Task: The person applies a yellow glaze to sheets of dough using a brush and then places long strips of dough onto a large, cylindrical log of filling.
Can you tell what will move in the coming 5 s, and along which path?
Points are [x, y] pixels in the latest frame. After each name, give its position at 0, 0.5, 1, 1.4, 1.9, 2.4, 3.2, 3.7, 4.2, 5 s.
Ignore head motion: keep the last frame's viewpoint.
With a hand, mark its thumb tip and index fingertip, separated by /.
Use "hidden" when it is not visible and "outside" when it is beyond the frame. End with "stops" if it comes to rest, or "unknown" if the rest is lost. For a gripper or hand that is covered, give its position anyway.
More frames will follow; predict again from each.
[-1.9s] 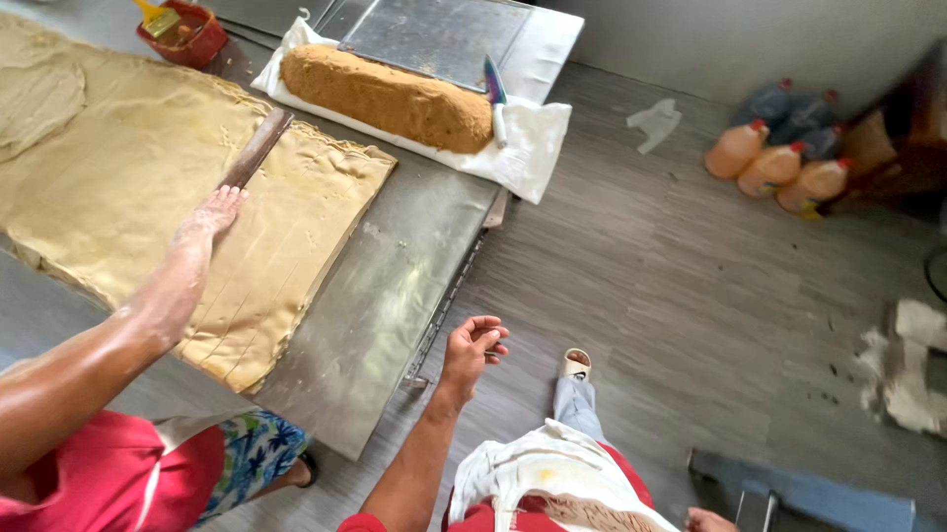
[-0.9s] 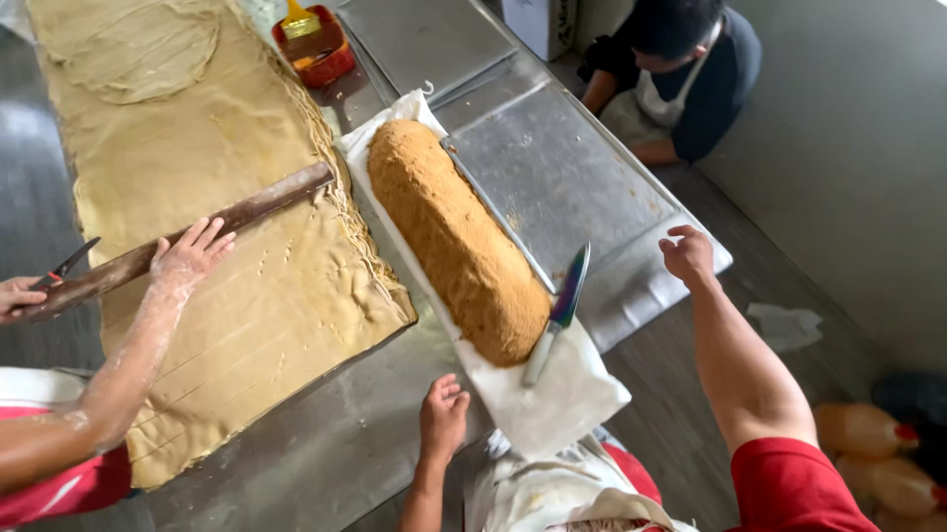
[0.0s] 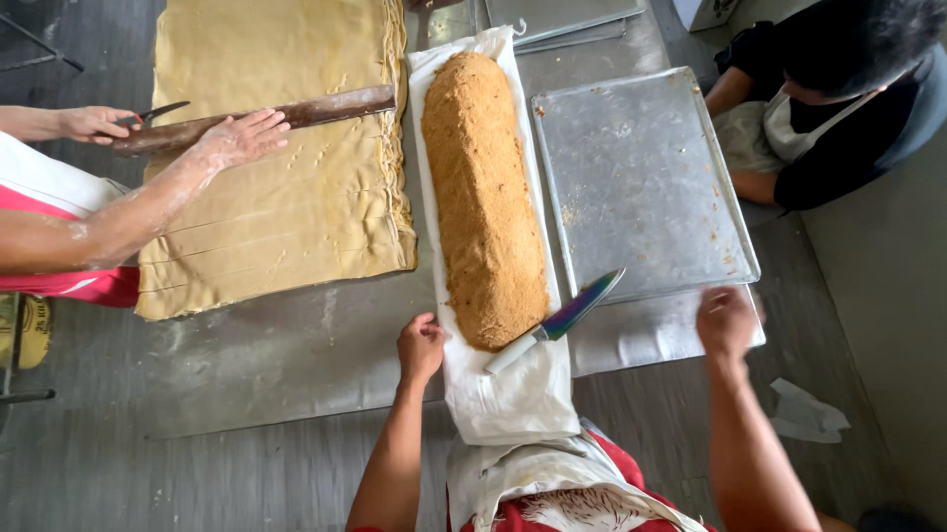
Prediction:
iridescent knife with white handle: [555, 324] [548, 320] [571, 317] [578, 320] [598, 287] [567, 255] hidden hidden hidden hidden
log of brown filling on white cloth: [484, 202] [479, 206] [475, 214] [479, 209] [462, 204] [395, 200] stops
left hand: [440, 329]/[431, 316] [449, 316]/[441, 312] [463, 323]/[454, 299] [468, 327]/[457, 300] [462, 327]/[451, 298] [430, 359]/[428, 341] [331, 324]/[330, 314] [377, 255]/[378, 249] [241, 114]/[259, 94] [206, 76]/[243, 83]
right hand: [700, 291]/[708, 294] [541, 320]/[556, 329] [565, 323]/[578, 329] [572, 327]/[587, 331] [597, 298]/[605, 288] [566, 266]/[574, 250] [508, 210]/[512, 205] [427, 76]/[435, 62] outside outside

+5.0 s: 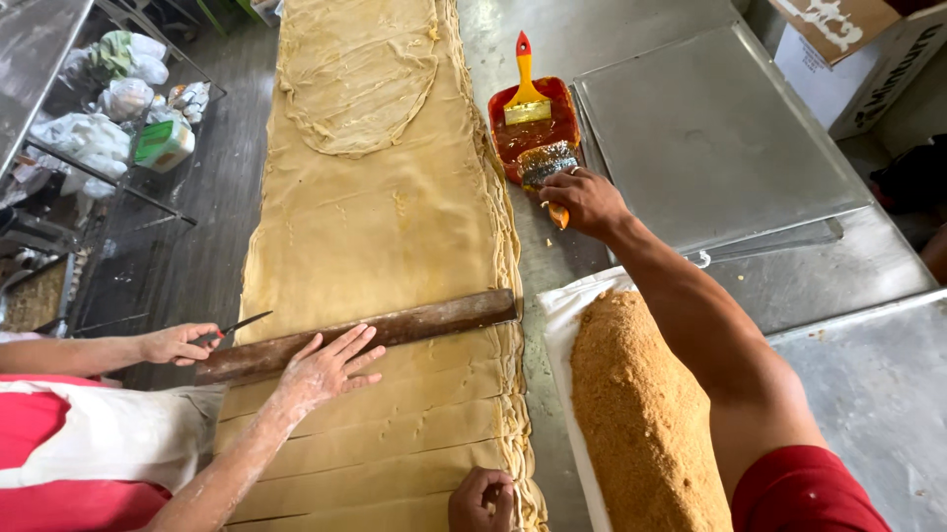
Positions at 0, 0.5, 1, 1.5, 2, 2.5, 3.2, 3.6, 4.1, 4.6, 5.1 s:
orange-handled pastry brush: [550, 177] [579, 129] [577, 170] [641, 325] outside [573, 524] [512, 422] [424, 492] outside [429, 515] [487, 491]
left hand: [329, 337]/[368, 330] [358, 366]/[376, 336] [519, 510]/[513, 485] outside outside outside outside outside outside outside outside
right hand: [553, 203]/[541, 194] [584, 132]/[592, 130] [594, 173]/[606, 176] [636, 333]/[642, 330] outside outside/[553, 521] [462, 446]/[465, 436] [406, 502]/[415, 500] outside [416, 527]/[418, 526] [454, 487]/[459, 481]

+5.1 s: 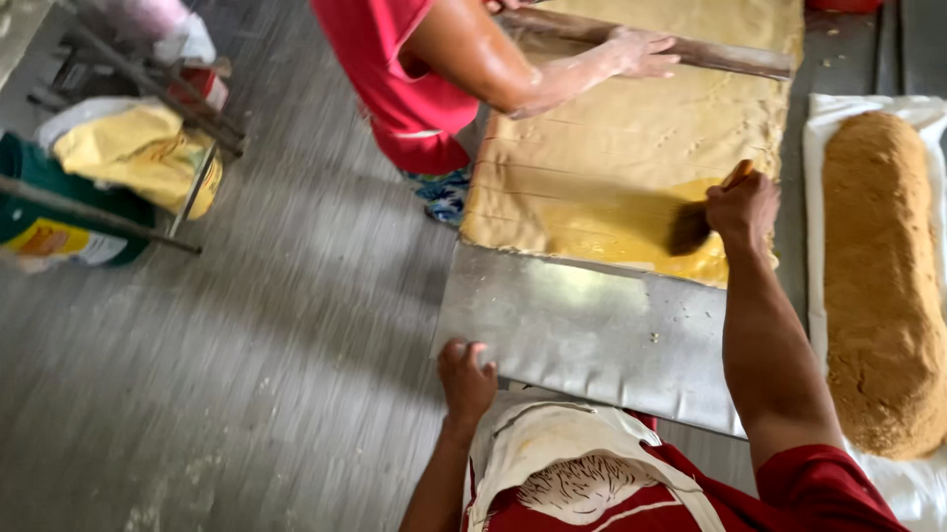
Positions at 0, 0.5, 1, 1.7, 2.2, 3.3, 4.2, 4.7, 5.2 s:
orange-handled pastry brush: [707, 210] [487, 184] [458, 216] [551, 234] [750, 179] [705, 135] [715, 184] [759, 268] [564, 264]
left hand: [492, 362]/[481, 345] [473, 357]/[448, 343] [470, 355]/[449, 336] [462, 345]/[461, 326] [472, 342]/[461, 330] [482, 324]/[473, 322] [482, 332]/[474, 329] [481, 350]/[476, 333] [492, 344]/[479, 326]
right hand: [707, 186]/[712, 183] [485, 180]/[495, 176] [456, 210]/[457, 203] [557, 238]/[556, 231] [731, 175]/[737, 177] [699, 137]/[704, 133] [716, 193]/[704, 184] [755, 254]/[762, 255] [557, 275]/[550, 264]

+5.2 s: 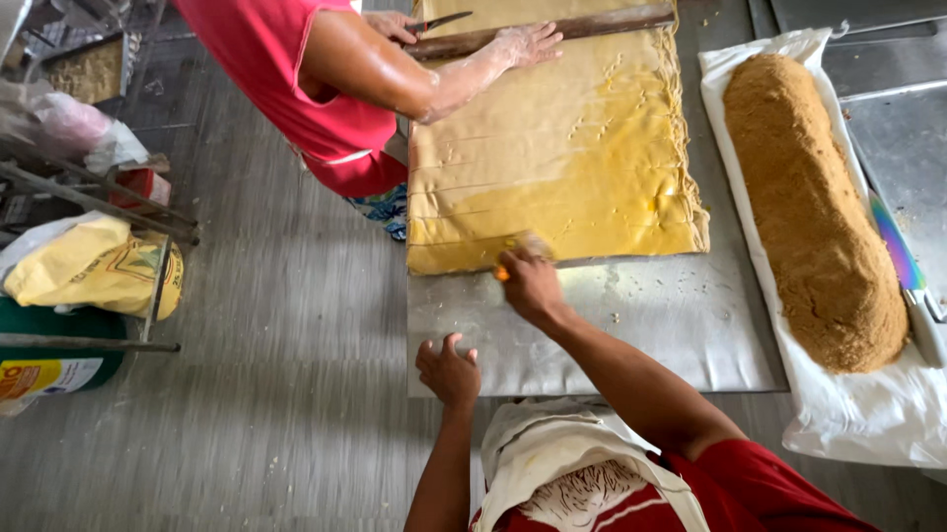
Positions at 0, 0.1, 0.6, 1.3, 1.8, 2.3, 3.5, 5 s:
orange-handled pastry brush: [519, 257] [488, 257] [638, 161] [704, 162] [464, 252] [420, 239] hidden [514, 109]
left hand: [473, 353]/[456, 338] [473, 351]/[456, 338] [470, 349]/[453, 336] [472, 352]/[455, 339] [468, 346]/[450, 334] [475, 340]/[456, 329] [473, 325]/[457, 314] [466, 340]/[447, 329]
right hand: [515, 269]/[507, 260] [489, 267]/[485, 258] [627, 160]/[621, 157] [699, 146]/[703, 142] [462, 252]/[448, 248] [427, 236]/[419, 236] unknown

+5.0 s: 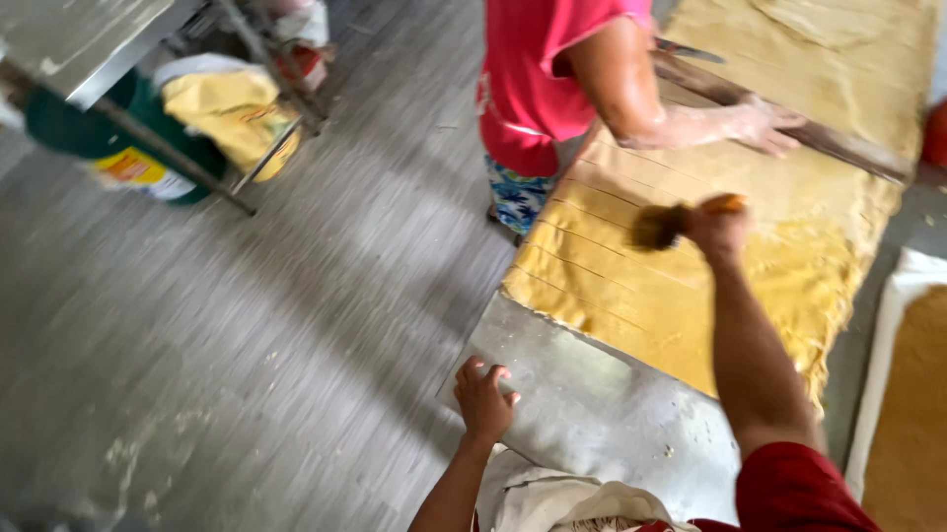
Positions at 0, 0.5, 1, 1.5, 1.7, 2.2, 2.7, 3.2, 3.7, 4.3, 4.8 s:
orange-handled pastry brush: [684, 220] [629, 260] [846, 258] [607, 161] [576, 153] [648, 204] [785, 227] [649, 185] [608, 179] [557, 228] [745, 198]
right hand: [692, 203]/[703, 205] [620, 258]/[616, 251] [852, 231]/[862, 233] [607, 163]/[603, 159] [561, 173]/[560, 162] [622, 225]/[617, 221] [798, 199]/[813, 201] [640, 206]/[635, 200] [610, 194]/[606, 195] [557, 237]/[552, 237] [745, 185]/[766, 184]

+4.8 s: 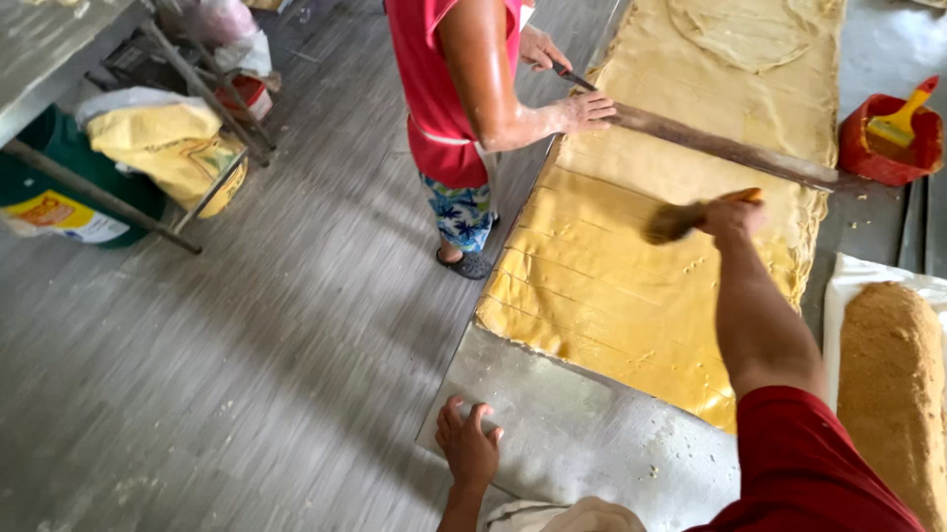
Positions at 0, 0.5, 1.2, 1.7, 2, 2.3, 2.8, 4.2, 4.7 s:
orange-handled pastry brush: [698, 214] [625, 215] [614, 226] [554, 305] [510, 310] [505, 299] [825, 430] [907, 167] hidden
left hand: [501, 433]/[488, 410] [498, 426]/[486, 403] [502, 429]/[489, 409] [498, 431]/[487, 412] [495, 436]/[484, 417] [486, 439]/[478, 417] [519, 459]/[510, 430] [679, 361]/[668, 350] [665, 482]/[657, 449]
right hand: [697, 201]/[717, 200] [626, 211]/[632, 214] [609, 226]/[600, 225] [556, 292]/[560, 295] [509, 316]/[505, 298] [506, 301]/[510, 298] [818, 423]/[805, 429] [875, 224]/[891, 215] [745, 435]/[754, 434]

